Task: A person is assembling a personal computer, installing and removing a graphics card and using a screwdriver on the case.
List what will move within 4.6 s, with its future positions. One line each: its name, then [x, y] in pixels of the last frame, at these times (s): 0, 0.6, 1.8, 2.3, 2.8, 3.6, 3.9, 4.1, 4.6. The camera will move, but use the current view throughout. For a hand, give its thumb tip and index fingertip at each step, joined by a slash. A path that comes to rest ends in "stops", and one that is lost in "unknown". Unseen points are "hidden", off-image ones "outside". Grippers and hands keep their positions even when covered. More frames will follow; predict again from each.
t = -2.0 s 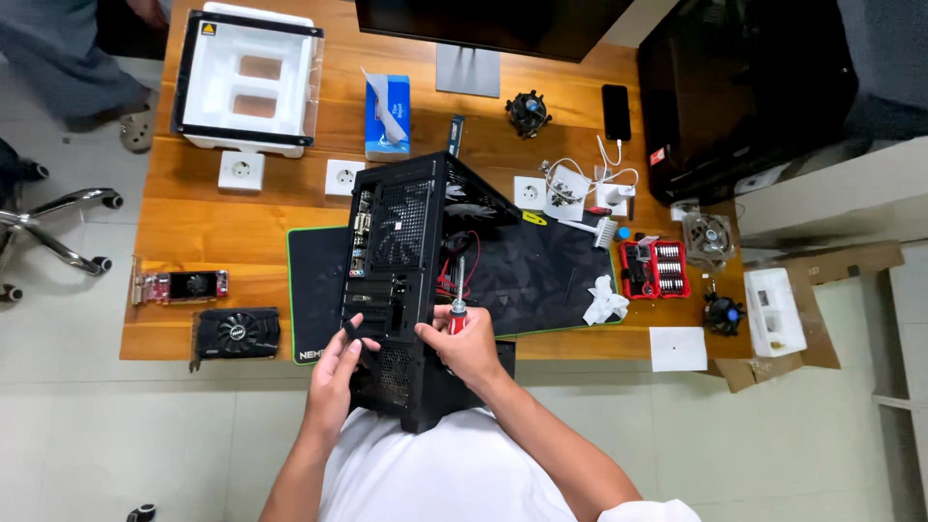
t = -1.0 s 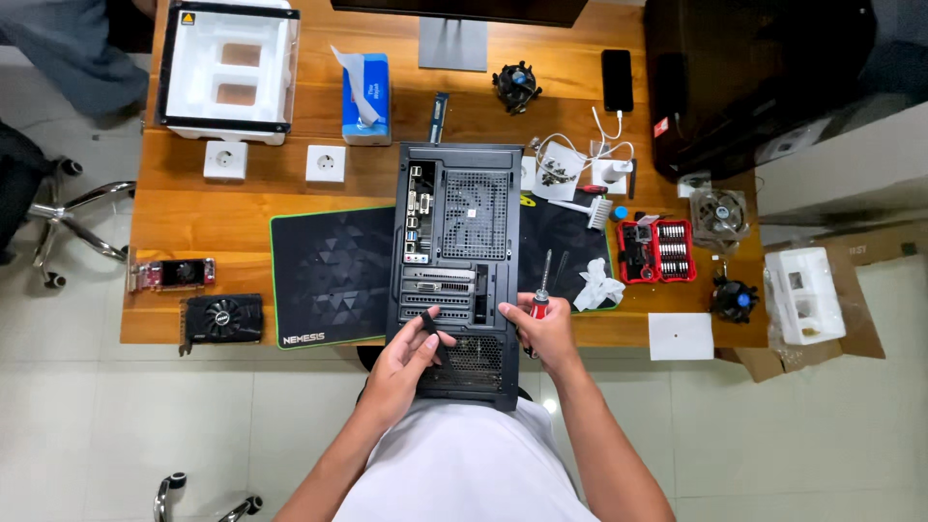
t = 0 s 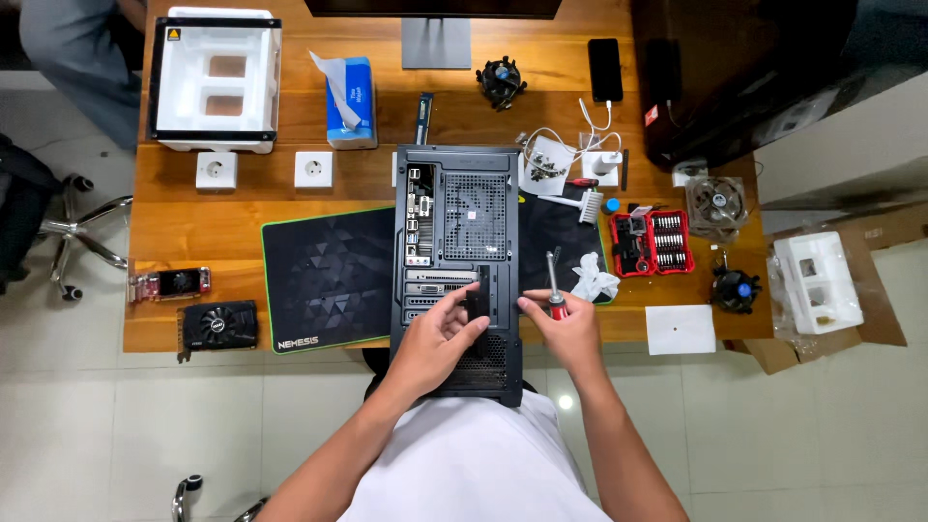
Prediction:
red-handled screwdriver: [555, 297] [541, 307] [541, 298] [539, 301] [508, 283] [532, 287] [501, 297] stops
small black slot cover bracket: [476, 304] [497, 312] [495, 313] [499, 317] [486, 301] [493, 291] [490, 298] [488, 302] [484, 312]
left hand: [481, 321]/[474, 285] [491, 306]/[494, 285] [486, 325]/[488, 310] [476, 312]/[493, 316] [476, 307]/[475, 286] [484, 303]/[482, 273] [478, 320]/[484, 298] [479, 330]/[480, 289] [482, 326]/[478, 291]
right hand: [524, 304]/[526, 294] [506, 331]/[509, 316] [506, 318]/[503, 306] [507, 322]/[513, 312] [500, 294]/[515, 305] [525, 290]/[529, 288] [507, 300]/[502, 294] [505, 299]/[498, 297] [500, 300]/[493, 298]

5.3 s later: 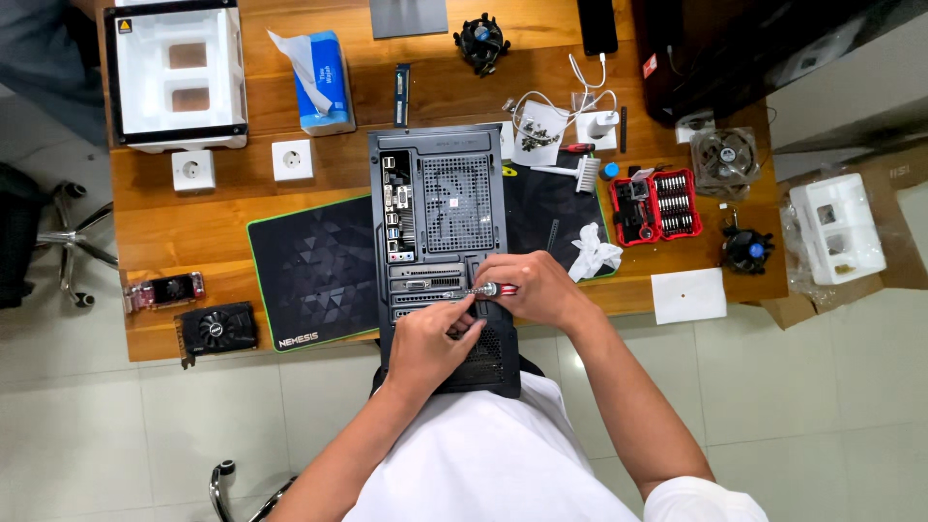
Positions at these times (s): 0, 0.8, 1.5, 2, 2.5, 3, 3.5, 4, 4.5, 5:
red-handled screwdriver: [489, 290] [500, 259] [506, 232] [491, 257] [501, 246] [506, 245] [508, 243] [529, 252] [465, 289] [405, 361]
left hand: [478, 323]/[474, 295] [477, 321]/[461, 269] [479, 320]/[471, 276] [476, 320]/[466, 277] [477, 317]/[471, 276] [468, 302]/[462, 266] [469, 298]/[465, 265] [389, 296]/[375, 273] [320, 304]/[315, 292] [314, 288]/[316, 290]
right hand: [484, 293]/[481, 291] [491, 279]/[487, 252] [485, 262]/[482, 248] [480, 274]/[474, 260] [483, 270]/[486, 252] [486, 274]/[488, 250] [479, 275]/[493, 253] [496, 273]/[510, 260] [436, 298]/[445, 298] [380, 372]/[388, 356]

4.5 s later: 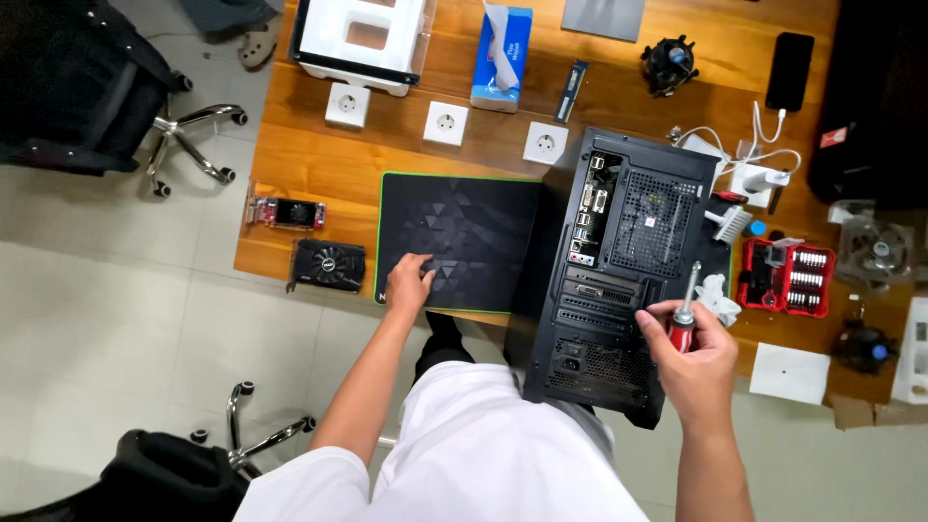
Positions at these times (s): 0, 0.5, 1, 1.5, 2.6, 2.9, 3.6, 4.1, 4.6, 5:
red-handled screwdriver: [683, 316] [590, 366] [564, 377] [594, 384] [692, 389] [687, 363] [679, 314] [678, 311] [689, 317] [695, 322]
tiny screw: hidden hidden [543, 313] [578, 317] hidden hidden hidden hidden hidden hidden
left hand: [434, 270]/[432, 257] [446, 255]/[445, 256] [538, 284]/[548, 269] [575, 314]/[586, 304] [669, 330]/[665, 326] [663, 316]/[652, 314] [649, 324]/[661, 302] [645, 326]/[656, 308] [653, 314]/[656, 311] [646, 335]/[662, 302]
right hand: [644, 315]/[651, 317] [563, 369]/[568, 354] [553, 390]/[563, 345] [584, 398]/[594, 353] [691, 414]/[695, 392] [688, 389]/[693, 375] [710, 329]/[699, 345] [693, 327]/[699, 322] [736, 338]/[712, 314] [707, 324]/[739, 326]

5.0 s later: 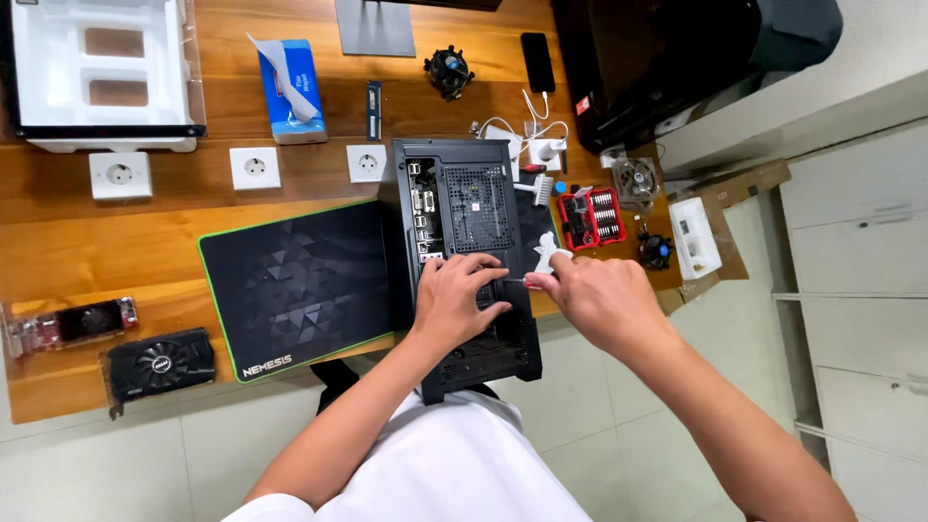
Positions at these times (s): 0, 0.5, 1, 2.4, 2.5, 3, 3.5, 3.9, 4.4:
right hand: [538, 280]/[561, 272] [536, 273]/[571, 275] [539, 272]/[575, 271] [563, 279]/[567, 276] [542, 283]/[567, 268] [534, 287]/[558, 244] [531, 288]/[555, 240] [534, 272]/[567, 278] [541, 276]/[571, 275]

